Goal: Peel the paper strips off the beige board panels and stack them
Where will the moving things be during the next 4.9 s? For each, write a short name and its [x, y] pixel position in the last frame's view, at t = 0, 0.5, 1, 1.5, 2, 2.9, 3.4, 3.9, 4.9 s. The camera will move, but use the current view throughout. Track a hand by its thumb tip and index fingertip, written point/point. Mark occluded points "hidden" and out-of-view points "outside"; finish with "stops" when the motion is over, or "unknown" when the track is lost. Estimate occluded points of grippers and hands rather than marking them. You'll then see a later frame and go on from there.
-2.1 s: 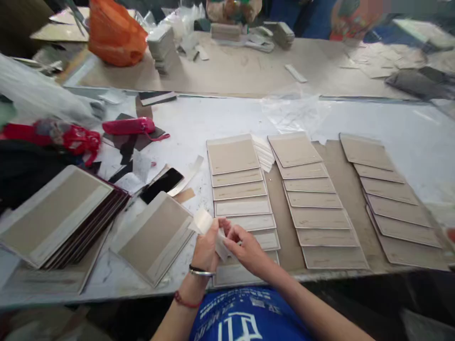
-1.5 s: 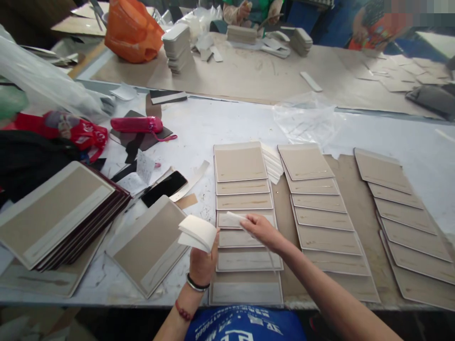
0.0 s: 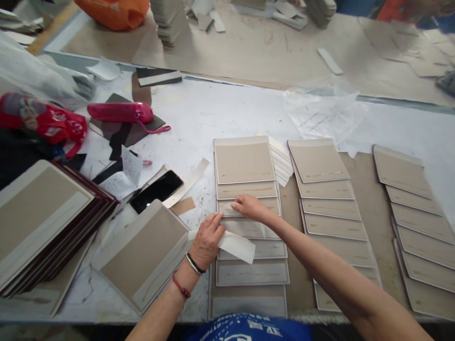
bunch of white paper strips: [231, 245] [230, 239] [232, 239] [232, 239] [233, 236] [230, 247] [226, 239] [221, 235] [234, 230]
translucent white paper strip: hidden hidden hidden hidden hidden hidden [242, 231] [237, 232] [245, 193]
left hand: [223, 230]/[224, 231] [221, 228]/[224, 230] [221, 230]/[224, 231] [219, 229]/[224, 231] [219, 229]/[224, 231] [251, 264]/[251, 288] [250, 253]/[244, 244] [241, 242]/[236, 233] [220, 220]/[225, 222]
right hand: [233, 206]/[236, 210] [265, 206]/[268, 208] [269, 204]/[272, 204] [268, 206]/[272, 205] [290, 206]/[292, 206] [246, 255]/[253, 262] [249, 241]/[250, 247] [241, 229]/[241, 236] [233, 190]/[237, 193]

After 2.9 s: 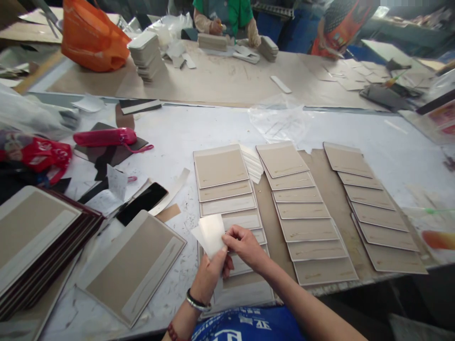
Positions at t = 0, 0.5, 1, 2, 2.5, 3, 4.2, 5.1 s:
bunch of white paper strips: [210, 235] [206, 229] [204, 230] [217, 226] [218, 220] stops
translucent white paper strip: hidden [220, 220] [216, 222] [222, 191] [222, 190] stops
left hand: [228, 244]/[231, 268] [227, 237]/[224, 234] [221, 231]/[218, 227] [203, 219]/[208, 221] [199, 217]/[207, 217] [200, 215]/[206, 217] stops
right hand: [223, 238]/[230, 244] [224, 226]/[228, 234] [218, 219]/[220, 226] [213, 192]/[218, 194] [211, 192]/[216, 193] [243, 185]/[248, 187] stops

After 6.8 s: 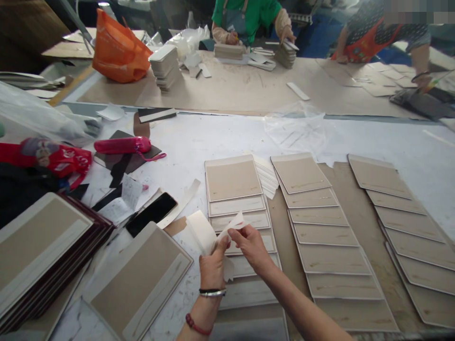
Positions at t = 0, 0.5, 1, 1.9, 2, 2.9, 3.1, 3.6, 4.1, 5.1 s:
bunch of white paper strips: [203, 235] [206, 238] [228, 232] [226, 218] [227, 218] [226, 216] [226, 216] [226, 216] [227, 214] [226, 243]
translucent white paper strip: [229, 230] [237, 222] [231, 193] [231, 191] [231, 192] [234, 191] stops
left hand: [228, 235]/[225, 235] [229, 241]/[221, 239] [215, 222]/[219, 217] [212, 210]/[217, 213] [211, 210]/[217, 212] [212, 211]/[217, 214] [213, 211]/[217, 215] [214, 211]/[217, 214] [213, 210]/[218, 213] [246, 246]/[243, 256]
right hand: [229, 228]/[231, 232] [242, 205]/[243, 210] [226, 192]/[235, 194] [225, 191]/[231, 192] [224, 191]/[230, 193] [254, 187]/[258, 189] [255, 187]/[258, 189] [255, 188]/[257, 189] [257, 188]/[261, 186] [251, 255]/[246, 244]

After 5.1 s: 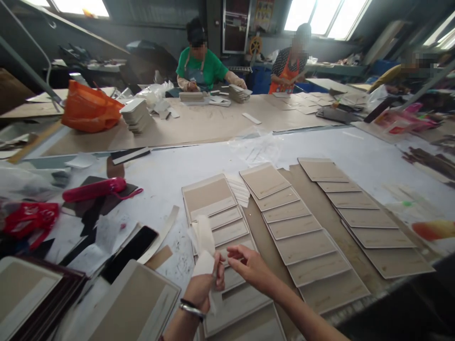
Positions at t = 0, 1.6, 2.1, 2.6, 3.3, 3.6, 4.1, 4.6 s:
bunch of white paper strips: [205, 254] hidden outside outside outside outside outside outside
translucent white paper strip: [222, 256] [346, 331] [340, 315] [337, 305] [330, 296] stops
right hand: [230, 260]/[226, 252] [343, 320]/[348, 332] [324, 300]/[330, 309] [327, 305]/[330, 305] [351, 286]/[356, 287] stops

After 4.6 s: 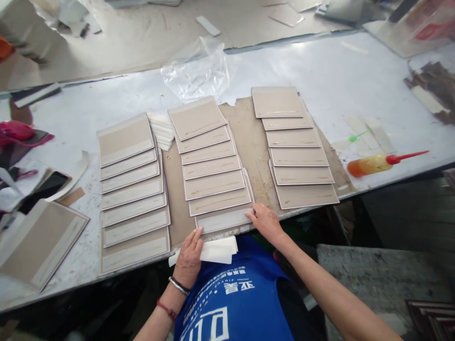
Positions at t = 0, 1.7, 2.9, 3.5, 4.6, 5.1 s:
bunch of white paper strips: [213, 251] [188, 223] [290, 201] [303, 245] [301, 229] [298, 230]
translucent white paper strip: hidden hidden [339, 190] [316, 208] [310, 200] [313, 198]
left hand: [197, 246]/[206, 242] [204, 237]/[207, 237] [318, 209]/[307, 214] [294, 229]/[290, 228] [284, 216]/[287, 219] [282, 217]/[286, 220]
right hand: [249, 214]/[253, 215] [251, 209]/[248, 212] [338, 178]/[328, 187] [305, 203]/[312, 211] [308, 203]/[310, 203] [330, 194]/[334, 198]

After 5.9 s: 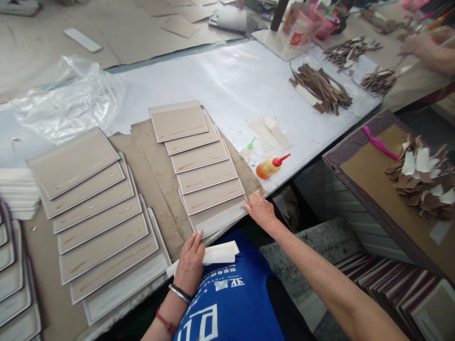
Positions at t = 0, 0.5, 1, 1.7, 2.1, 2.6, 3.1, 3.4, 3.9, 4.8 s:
bunch of white paper strips: [216, 254] [213, 249] [178, 238] [169, 236] [158, 234] [217, 245] [210, 234] [210, 230] [210, 225] [208, 230]
translucent white paper strip: hidden hidden hidden [183, 223] [189, 217] [222, 204] [209, 200] stops
left hand: [193, 253]/[204, 249] [199, 250]/[204, 246] [200, 245]/[199, 265] [186, 237]/[199, 245] [183, 230]/[177, 221] [201, 253]/[207, 251] [193, 229]/[198, 226] [192, 227]/[197, 225] [194, 225]/[199, 224] [190, 226]/[197, 224]
right hand: [245, 205]/[251, 203] [245, 201]/[242, 205] [187, 235]/[196, 235] [186, 226]/[196, 228] [186, 223]/[192, 228] [207, 193]/[210, 199] [200, 200]/[206, 203] [199, 201]/[205, 203] [222, 192]/[225, 194] [230, 191]/[234, 189]

